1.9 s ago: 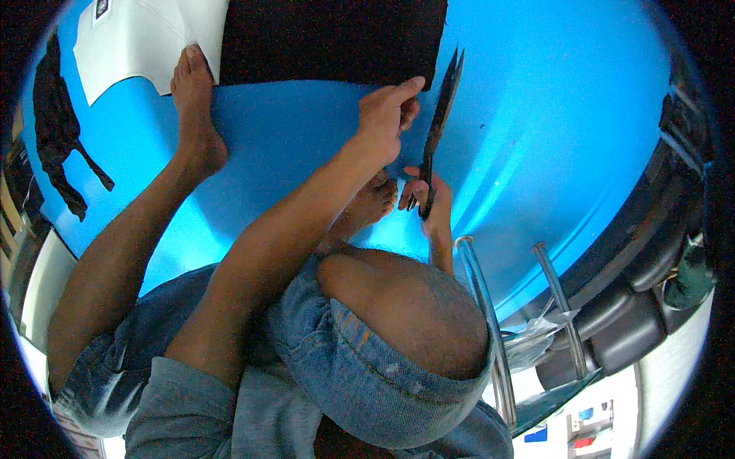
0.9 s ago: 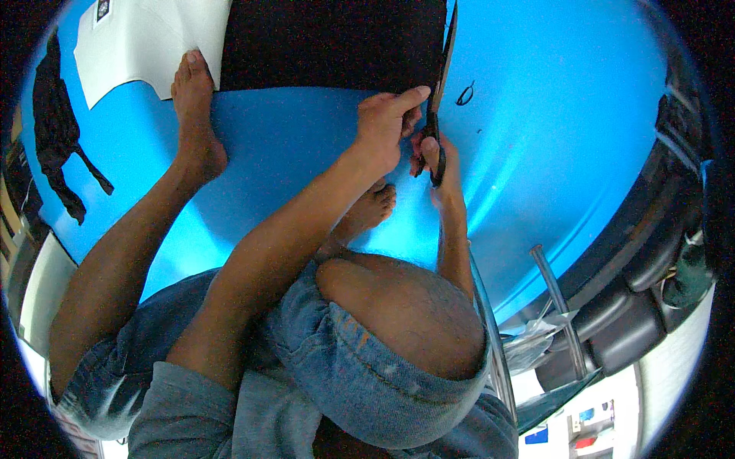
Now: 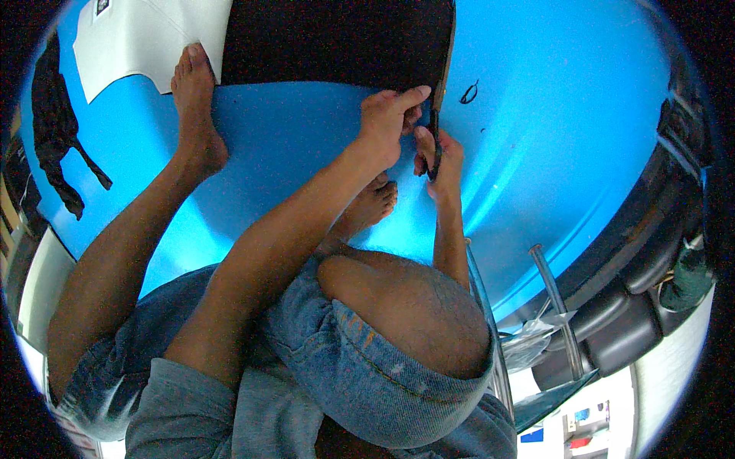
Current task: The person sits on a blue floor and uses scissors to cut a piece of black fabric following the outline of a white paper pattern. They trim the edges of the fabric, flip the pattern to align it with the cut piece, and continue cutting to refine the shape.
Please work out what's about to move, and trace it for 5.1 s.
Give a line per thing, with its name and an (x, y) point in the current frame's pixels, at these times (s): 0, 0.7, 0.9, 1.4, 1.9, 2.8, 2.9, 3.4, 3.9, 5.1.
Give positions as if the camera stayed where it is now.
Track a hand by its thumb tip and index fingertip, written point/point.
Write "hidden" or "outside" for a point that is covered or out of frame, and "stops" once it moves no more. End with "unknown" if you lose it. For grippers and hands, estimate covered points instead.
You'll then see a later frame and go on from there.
black-handled scissors: (439, 94) (439, 95) (438, 95) (438, 95) (442, 94) (443, 81) (444, 86) (460, 140) (513, 163) (421, 194)
black fabric panel: (335, 40) (337, 40) (336, 41) (338, 42) (337, 41) (343, 35) (339, 32) outside outside outside
white paper pattern: (147, 40) (147, 40) (147, 40) (147, 40) (147, 40) (147, 40) (147, 40) (147, 40) (147, 40) (140, 4)
left hand: (425, 91)/(413, 104) (425, 92)/(415, 103) (424, 92)/(414, 104) (425, 92)/(416, 105) (424, 91)/(413, 104) (419, 80)/(413, 99) (418, 82)/(412, 101) (414, 91)/(405, 63) outside outside
right hand: (417, 130)/(416, 138) (413, 128)/(411, 132) (412, 129)/(411, 133) (410, 129)/(410, 138) (429, 132)/(420, 141) (420, 114)/(411, 130) (423, 117)/(414, 133) (426, 158)/(417, 174) (474, 162)/(480, 176) (410, 36)/(421, 31)

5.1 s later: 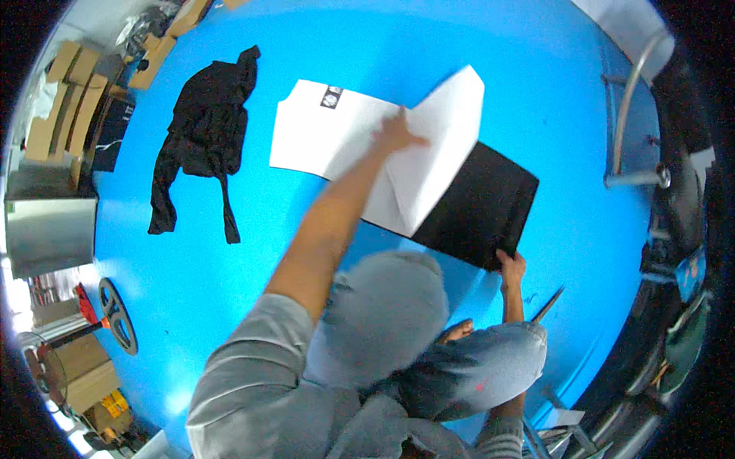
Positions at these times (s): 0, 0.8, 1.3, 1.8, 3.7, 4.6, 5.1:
black fabric panel: (477, 204) (475, 211) (399, 175) (375, 152) (480, 29) (429, 126) (424, 148)
white paper pattern: (379, 155) (391, 170) (230, 164) (237, 211) (231, 199) stops
left hand: (419, 141)/(391, 103) (416, 156)/(407, 146) (173, 253)/(176, 254) (225, 331)/(220, 340) outside (316, 164)/(315, 159) (302, 200)/(297, 196)
right hand: (492, 249)/(496, 246) (490, 248)/(490, 248) (508, 237)/(505, 234) (519, 175)/(515, 173) unknown

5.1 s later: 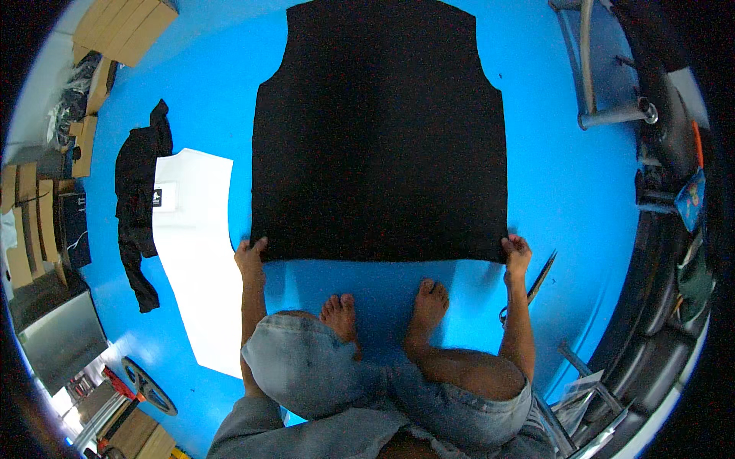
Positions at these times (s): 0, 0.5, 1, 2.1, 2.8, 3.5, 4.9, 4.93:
white paper pattern: (201, 258) (201, 258) (201, 258) (201, 258) (196, 265) (226, 247) (300, 216) (308, 213)
left hand: (265, 239)/(260, 235) (258, 259)/(252, 257) (350, 211)/(332, 180) (264, 295)/(240, 280) (222, 300)/(218, 296) (214, 255)/(214, 250) (84, 207)/(91, 183) (87, 203)/(94, 177)
right hand: (504, 240)/(507, 237) (491, 268)/(498, 269) (477, 237)/(491, 226) (438, 184)/(441, 175) (429, 200)/(432, 193) (240, 288)/(247, 247) (483, 103)/(480, 94) (486, 111)/(490, 100)

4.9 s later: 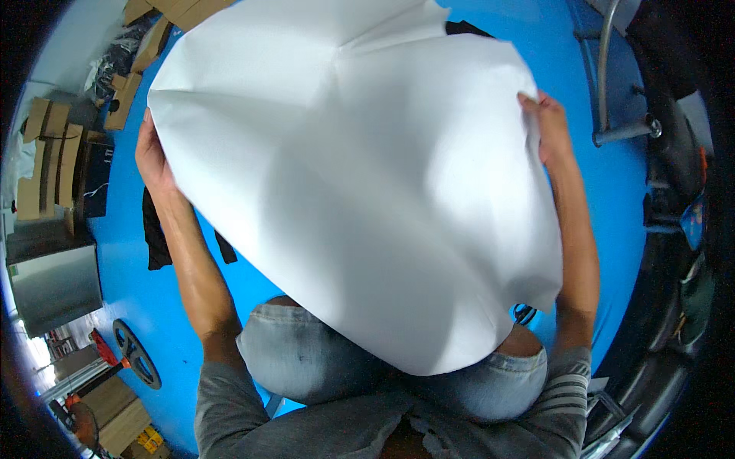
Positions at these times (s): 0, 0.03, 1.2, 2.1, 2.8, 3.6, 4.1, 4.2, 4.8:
white paper pattern: (356, 172) (363, 171) (532, 130) (425, 136) (422, 144) (435, 136) (436, 145) (434, 145) (424, 134)
left hand: (149, 113)/(164, 95) (154, 109)/(169, 91) (382, 121)/(403, 134) (321, 140)/(314, 134) (366, 127)/(366, 103) (432, 126)/(433, 101) (426, 122)/(430, 98) (426, 122)/(429, 98) unknown
right hand: (519, 97)/(516, 92) (521, 106)/(524, 100) (652, 105)/(636, 99) (518, 176)/(519, 180) (525, 194)/(527, 199) (525, 196)/(527, 201) (516, 217)/(519, 221) stops

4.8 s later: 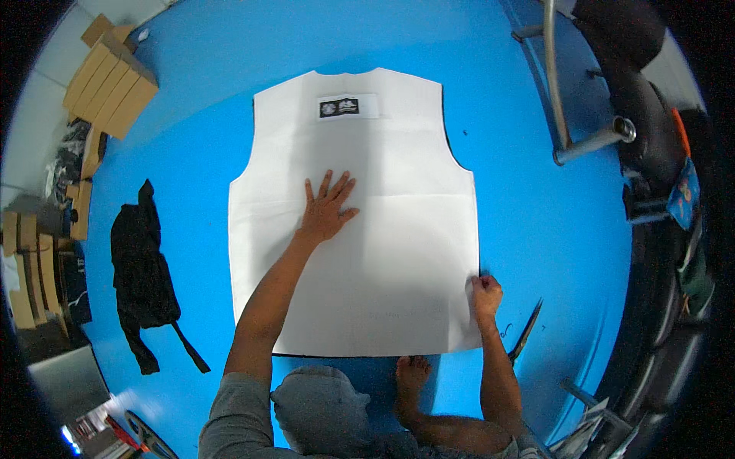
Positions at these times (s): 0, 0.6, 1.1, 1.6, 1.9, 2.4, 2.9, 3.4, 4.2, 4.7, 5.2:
white paper pattern: (354, 212) (348, 217) (351, 239) (367, 255) (372, 259) (366, 258) (359, 229) (360, 223) (367, 217) (359, 222) (355, 209)
right hand: (475, 278)/(478, 281) (472, 273)/(475, 275) (489, 261)/(491, 262) (498, 271)/(502, 265) (503, 273)/(508, 266) (496, 272)/(504, 265) (482, 290)/(498, 276) (446, 309)/(468, 288) (459, 306)/(479, 288) stops

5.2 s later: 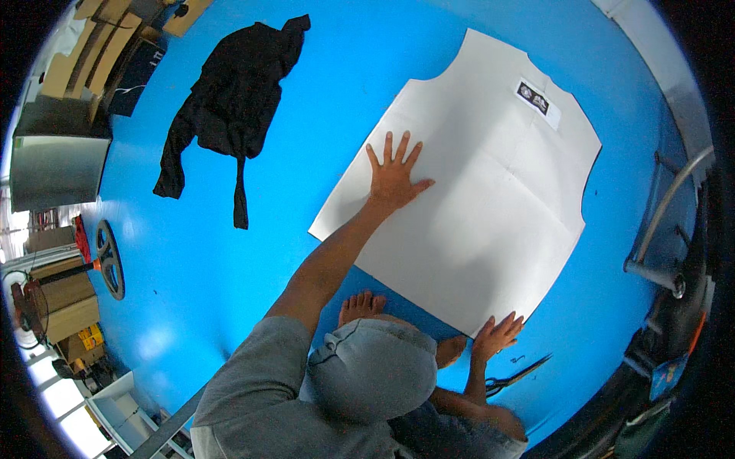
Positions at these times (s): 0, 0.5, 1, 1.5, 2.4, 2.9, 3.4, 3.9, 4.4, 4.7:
left hand: (433, 184)/(423, 144) (432, 175)/(418, 141) (443, 130)/(428, 95) (425, 125)/(416, 90) (487, 195)/(495, 157) (501, 186)/(508, 149) (524, 150)/(526, 116) unknown
right hand: (494, 317)/(516, 312) (495, 320)/(516, 315) (490, 321)/(512, 317) (477, 318)/(502, 313) (473, 319)/(496, 315) (470, 322)/(496, 317) (476, 324)/(498, 320) stops

